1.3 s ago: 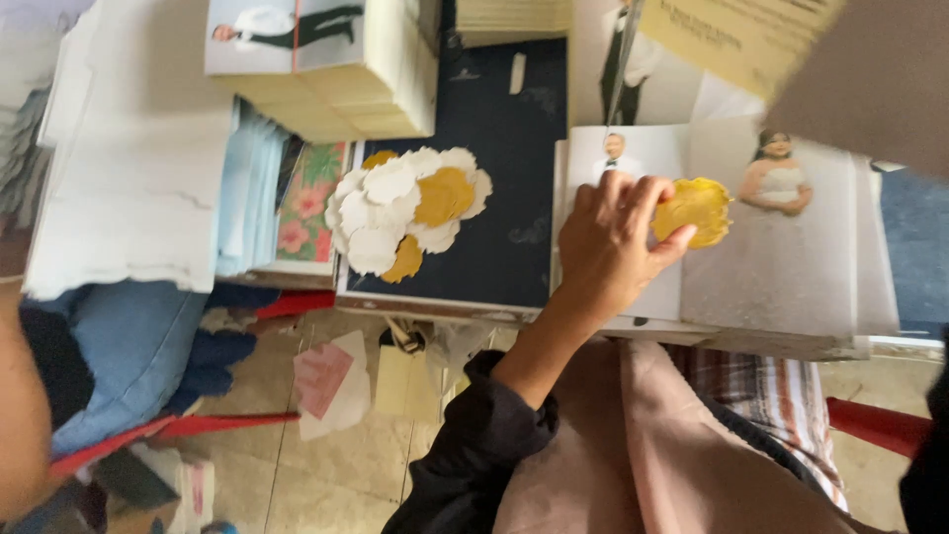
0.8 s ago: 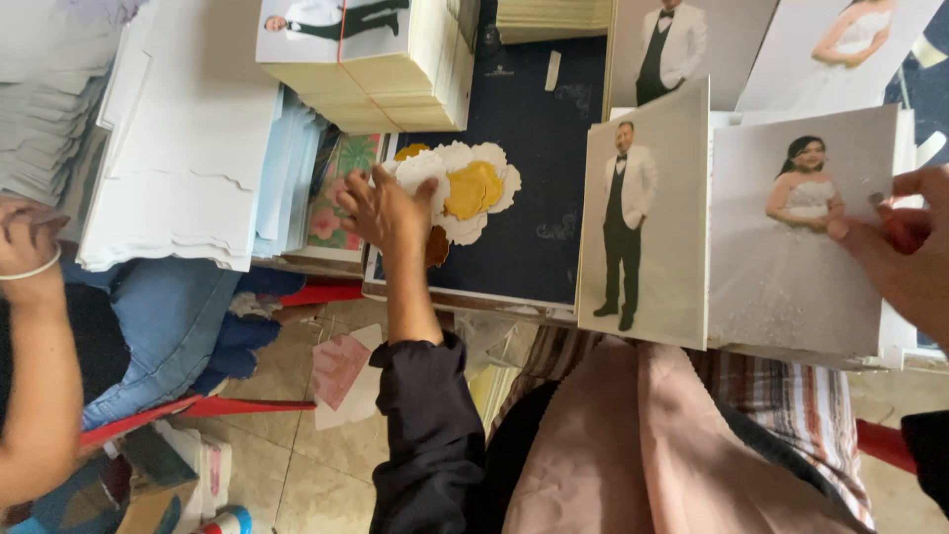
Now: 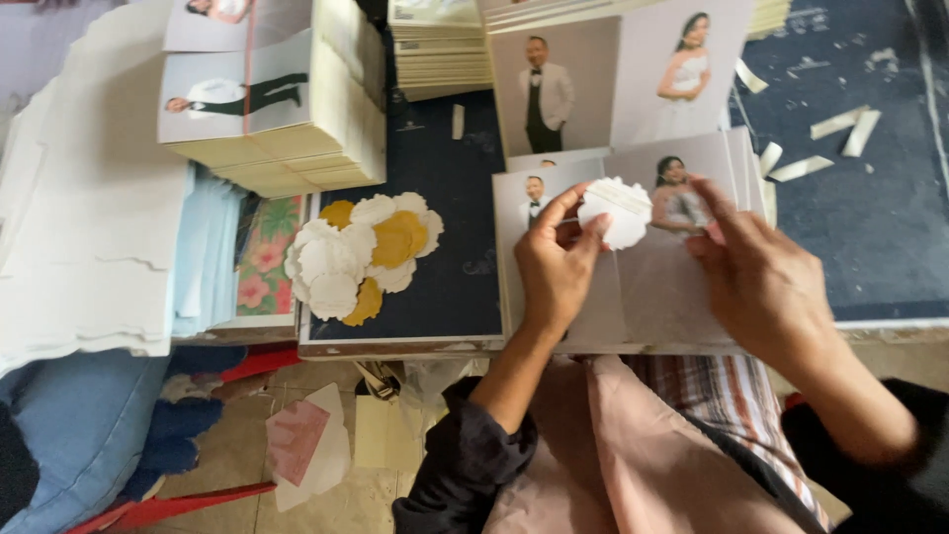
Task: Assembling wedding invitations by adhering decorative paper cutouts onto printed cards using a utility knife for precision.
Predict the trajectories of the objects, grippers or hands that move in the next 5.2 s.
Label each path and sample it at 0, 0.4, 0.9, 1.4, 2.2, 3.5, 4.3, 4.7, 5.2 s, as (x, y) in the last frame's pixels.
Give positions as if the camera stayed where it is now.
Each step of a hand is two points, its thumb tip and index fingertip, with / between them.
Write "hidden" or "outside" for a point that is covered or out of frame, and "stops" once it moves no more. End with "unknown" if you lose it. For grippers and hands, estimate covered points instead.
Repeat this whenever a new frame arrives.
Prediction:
red utility knife: (713, 231) (644, 203) (665, 206) (670, 208) (709, 182) (740, 60) (714, 155) (700, 202) (686, 205)
gold and white scalloped paper cutout: (614, 212) (616, 190) (626, 199) (616, 226) (638, 207) (623, 239) hidden hidden hidden
gold and white scalloped paper cutout: hidden hidden hidden hidden hidden (327, 286) (327, 286) (330, 292) (590, 219)
folded wedding invitation with couple photo: (617, 82) (617, 82) (617, 82) (617, 82) (617, 82) (608, 83) (609, 181) (610, 234) (615, 240)
left hand: (604, 216)/(587, 187) (615, 219)/(606, 214) (611, 221)/(592, 193) (602, 225)/(593, 211) (587, 213)/(583, 220) (624, 266)/(591, 237) (336, 294)/(310, 257) (332, 310)/(316, 278) (560, 227)/(547, 208)
right hand: (703, 243)/(698, 181) (638, 219)/(621, 175) (621, 255)/(679, 184) (642, 222)/(643, 220) (649, 207)/(667, 175) (693, 76)/(731, 65) unknown

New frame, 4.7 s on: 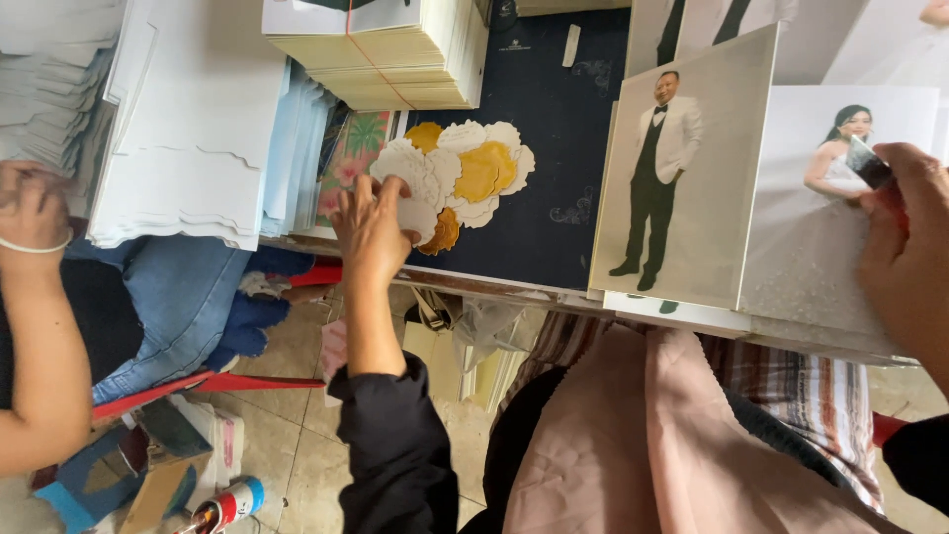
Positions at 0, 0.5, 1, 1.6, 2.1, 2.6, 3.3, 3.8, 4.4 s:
red utility knife: (881, 178) (865, 179) (789, 170) (820, 163) (846, 158) (871, 195) outside (847, 181) (799, 180)
gold and white scalloped paper cutout: (414, 218) (752, 178) (775, 150) (750, 174) (759, 165) (799, 148) (866, 161) (767, 204) (750, 206)
folded wedding invitation with couple photo: (756, 200) (771, 208) (771, 208) (771, 208) (771, 208) (771, 208) (786, 204) (759, 230) (759, 230)
left hand: (413, 237)/(402, 200) (716, 181)/(700, 156) (757, 185)/(763, 207) (730, 204)/(716, 207) (738, 205)/(719, 210) (778, 210)/(762, 193) (692, 96)/(679, 72) (761, 199)/(718, 210) (750, 207)/(696, 217)
right hand: (882, 198)/(876, 153) (869, 207)/(895, 164) (782, 201)/(807, 120) (808, 178)/(831, 102) (859, 170)/(883, 97) (823, 166)/(841, 185) (911, 159)/(921, 130) (790, 186)/(807, 169) (789, 177)/(811, 164)

